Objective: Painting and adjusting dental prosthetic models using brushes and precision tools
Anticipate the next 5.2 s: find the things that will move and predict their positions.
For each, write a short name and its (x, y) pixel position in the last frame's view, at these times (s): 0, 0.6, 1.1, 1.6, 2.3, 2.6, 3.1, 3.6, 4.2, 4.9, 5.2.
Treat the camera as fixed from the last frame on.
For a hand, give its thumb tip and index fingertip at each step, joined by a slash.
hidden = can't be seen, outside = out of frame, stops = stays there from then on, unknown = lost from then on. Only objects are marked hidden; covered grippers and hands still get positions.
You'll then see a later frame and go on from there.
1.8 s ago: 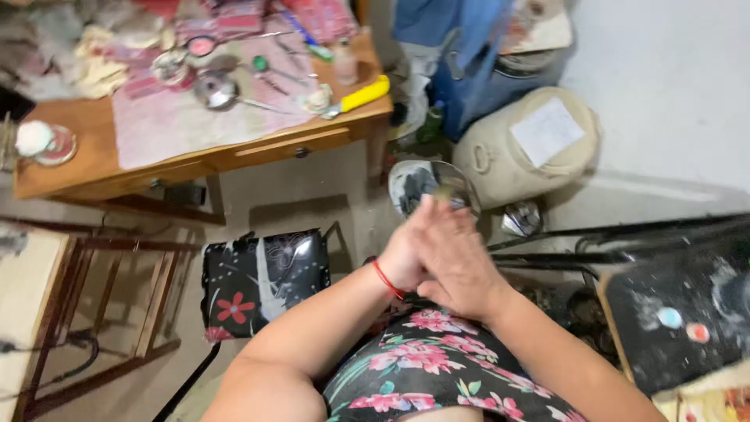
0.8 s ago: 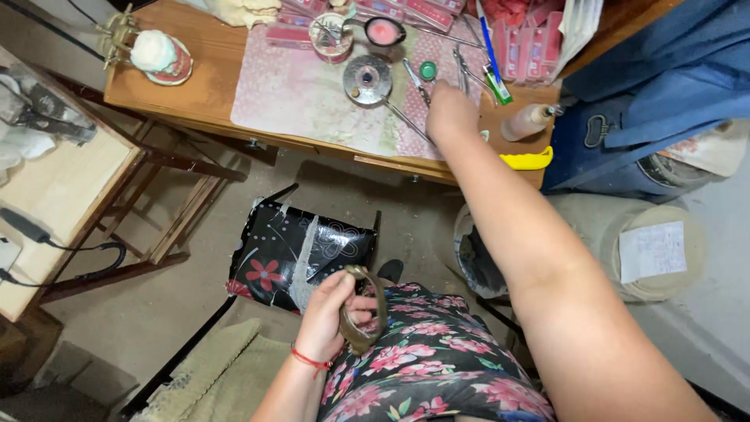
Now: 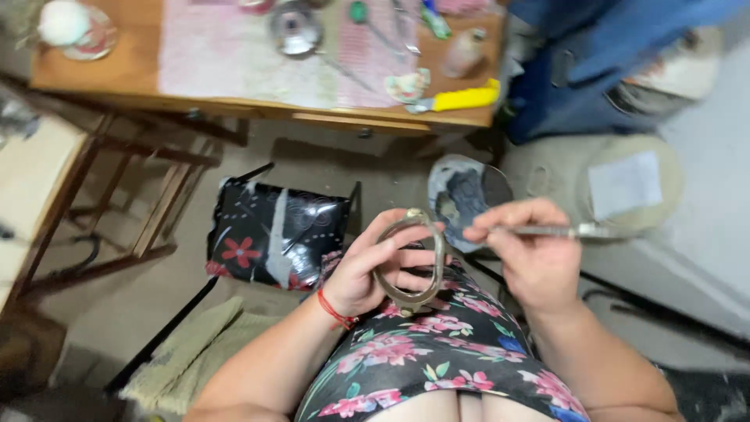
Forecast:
metal dental flask ring: (409, 261) (617, 346) (638, 351) (642, 348) (625, 342) (620, 340) (616, 335) (619, 341) (622, 341) (617, 352) (630, 355)
double-ended metal wax knife: (548, 231) outside outside outside outside outside outside outside outside outside outside
left hand: (393, 242)/(412, 214) (618, 312)/(622, 295) (633, 332)/(645, 301) (636, 331)/(650, 303) (610, 329)/(629, 295) (607, 329)/(624, 294) (605, 323)/(622, 289) (607, 328)/(626, 294) (613, 327)/(629, 292) (605, 336)/(625, 305) (617, 342)/(640, 304)
right hand: (484, 232)/(506, 228) (715, 360)/(745, 372) (727, 357)/outside (727, 354)/outside (681, 338)/(703, 347) (681, 335)/(702, 343) (686, 341)/(709, 348) (685, 344)/(710, 356) (690, 351)/(715, 362) (699, 354)/(721, 363) (706, 373)/(724, 384)

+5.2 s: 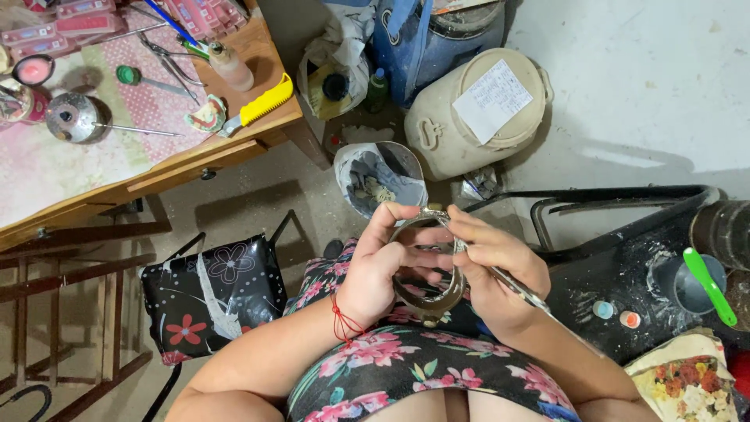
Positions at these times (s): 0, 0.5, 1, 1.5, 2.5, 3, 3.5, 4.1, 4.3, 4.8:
metal dental flask ring: (427, 264) (427, 270) (423, 267) (420, 262) (410, 224) (414, 218) (195, 279) (113, 343) (186, 288) (426, 299)
double-ended metal wax knife: (518, 288) (510, 312) (498, 315) (520, 283) (535, 231) (488, 201) (262, 222) (116, 99) hidden hidden
left hand: (410, 258)/(418, 214) (411, 267)/(420, 226) (411, 267)/(419, 226) (403, 261)/(408, 221) (403, 238)/(405, 197) (424, 230)/(430, 204) (167, 288)/(146, 266) (95, 352)/(70, 333) (158, 299)/(148, 282) (439, 384)/(483, 275)
right hand: (449, 252)/(465, 254) (450, 256)/(451, 268) (444, 260)/(441, 265) (451, 247)/(462, 246) (466, 200)/(471, 208) (445, 231)/(453, 229) (275, 273)/(295, 240) (149, 162)/(150, 157) (190, 297)/(160, 251) (456, 318)/(441, 295)

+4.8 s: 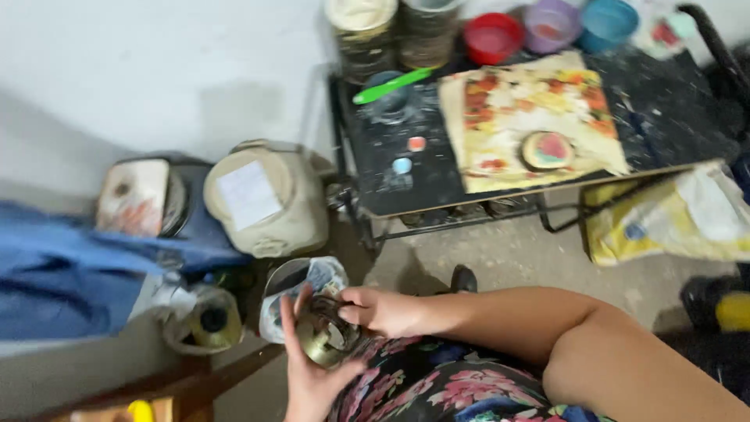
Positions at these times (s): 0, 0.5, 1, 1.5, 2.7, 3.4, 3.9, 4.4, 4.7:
metal dental flask ring: (327, 331) (481, 142) (488, 103) stops
blue paintbrush: hidden (657, 110) (634, 120) (643, 111) (485, 121) (465, 133) (497, 87) (500, 99) (524, 72)
flask base with denture model in plaster: (547, 150) (547, 150) (547, 150) (547, 150) (390, 198) (404, 201) (426, 195) (458, 189) (465, 192)
small orange bottle cap: (416, 144) (416, 144) (416, 144) (416, 140) (431, 153) stops
left hand: (361, 361)/(285, 296) (515, 148)/(483, 106) (504, 126)/(490, 86) (426, 147)/(411, 135) (366, 175)/(396, 157) (373, 170)/(403, 163) (393, 158)/(431, 153) (426, 148)/(460, 154) (434, 144)/(472, 154)
right hand: (337, 314)/(331, 313) (597, 162)/(592, 152) (632, 147)/(627, 138) (614, 126)/(629, 121) (466, 134)/(456, 132) (448, 142)/(444, 141) (484, 99)/(475, 113) (474, 121)/(466, 127) (491, 95)/(483, 108)

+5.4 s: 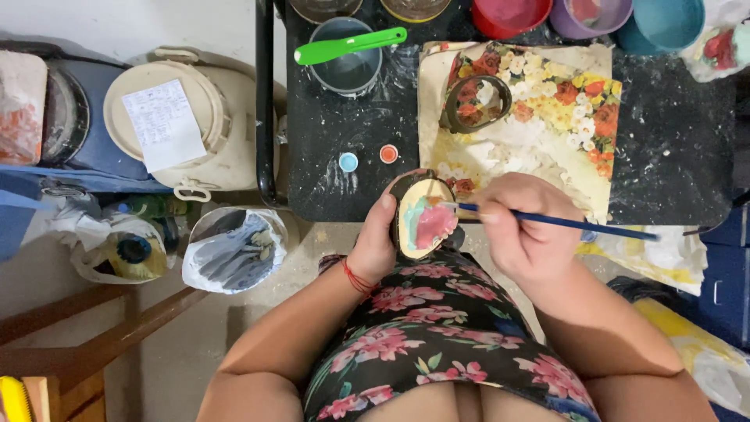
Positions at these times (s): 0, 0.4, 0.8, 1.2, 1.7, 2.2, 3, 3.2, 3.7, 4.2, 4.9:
blue paintbrush: (546, 219) (580, 167) (434, 151) (430, 146) (476, 174) (488, 168) (529, 191) (536, 211) (527, 223) (541, 254) (521, 278)
flask base with denture model in plaster: (424, 216) (409, 216) (354, 223) (370, 217) (406, 218) (416, 222) (413, 230) (410, 229) (404, 227) (403, 223) (400, 215)
left hand: (393, 195)/(428, 170) (376, 183)/(431, 190) (317, 195)/(367, 204) (323, 193)/(378, 207) (360, 186)/(392, 221) (380, 184)/(401, 221) (402, 189)/(423, 207) (396, 180)/(430, 198) (383, 189)/(431, 194) (385, 183)/(430, 191) (388, 169)/(409, 191)
right hand: (479, 203)/(476, 207) (527, 154)/(503, 170) (409, 146)/(405, 146) (403, 145)/(403, 148) (430, 177)/(421, 181) (444, 171)/(437, 182) (489, 181)/(475, 193) (496, 195)/(480, 205) (482, 208)/(469, 210) (491, 236)/(493, 247) (483, 259)/(475, 260)

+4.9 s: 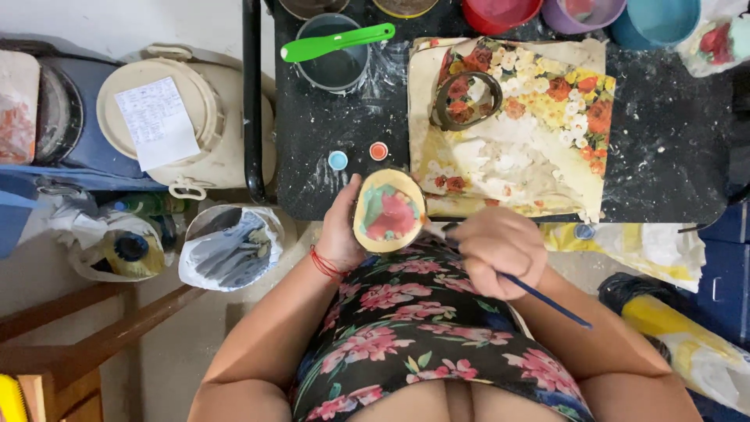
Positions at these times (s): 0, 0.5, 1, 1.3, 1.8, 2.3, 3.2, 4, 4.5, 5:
blue paintbrush: (506, 274) (505, 244) (419, 163) (427, 158) (462, 229) (459, 216) (472, 208) (474, 247) (424, 164) (419, 162)
flask base with denture model in plaster: (389, 211) (361, 203) (334, 213) (337, 217) (342, 218) (348, 220) (354, 215) (355, 208) (319, 196) (323, 196)
left hand: (372, 165)/(394, 188) (311, 168)/(382, 166) (291, 198)/(337, 174) (292, 205)/(348, 176) (296, 196)/(356, 175) (304, 195)/(366, 177) (311, 188)/(362, 173) (310, 188)/(359, 172) (267, 184)/(316, 164) (276, 180)/(332, 174)
right hand: (469, 255)/(461, 256) (471, 239)/(466, 246) (387, 154)/(389, 153) (398, 150)/(397, 154) (421, 220)/(408, 218) (415, 209)/(409, 214) (452, 200)/(437, 205) (422, 223)/(411, 219) (398, 156)/(396, 155) (387, 160)/(392, 153)

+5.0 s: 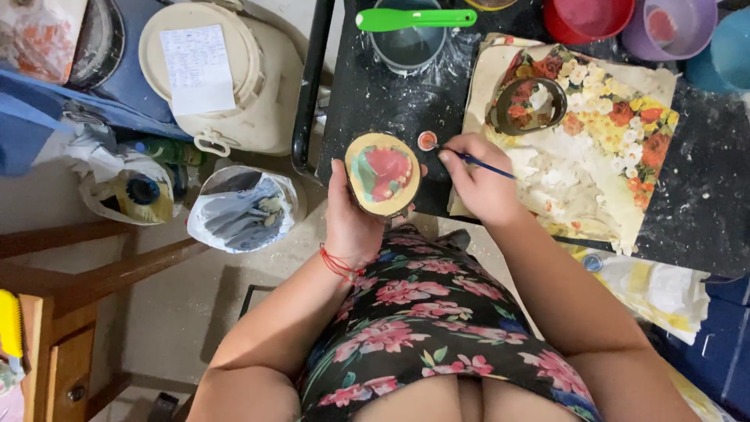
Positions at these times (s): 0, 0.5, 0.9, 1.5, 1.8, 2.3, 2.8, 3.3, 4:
blue paintbrush: (475, 162) (535, 217) (508, 247) (474, 158) (472, 154) (552, 143) (526, 160) (608, 220) (575, 255)
flask base with denture model in plaster: (382, 175) (399, 173) (399, 175) (381, 168) (387, 173) (418, 185) (425, 194) (426, 187) (427, 186)
left hand: (341, 148)/(394, 154) (352, 155)/(407, 161) (353, 154)/(405, 157) (334, 146)/(386, 150) (341, 147)/(395, 155) (379, 144)/(422, 159) (393, 148)/(437, 172) (384, 163)/(430, 158) (385, 157)/(428, 160)
right hand: (443, 152)/(449, 147) (488, 186)/(473, 192) (466, 222)/(452, 212) (445, 148)/(448, 144) (443, 147)/(445, 146) (496, 148)/(478, 168) (461, 180)/(456, 189) (581, 195)/(547, 214) (524, 230)/(505, 226)

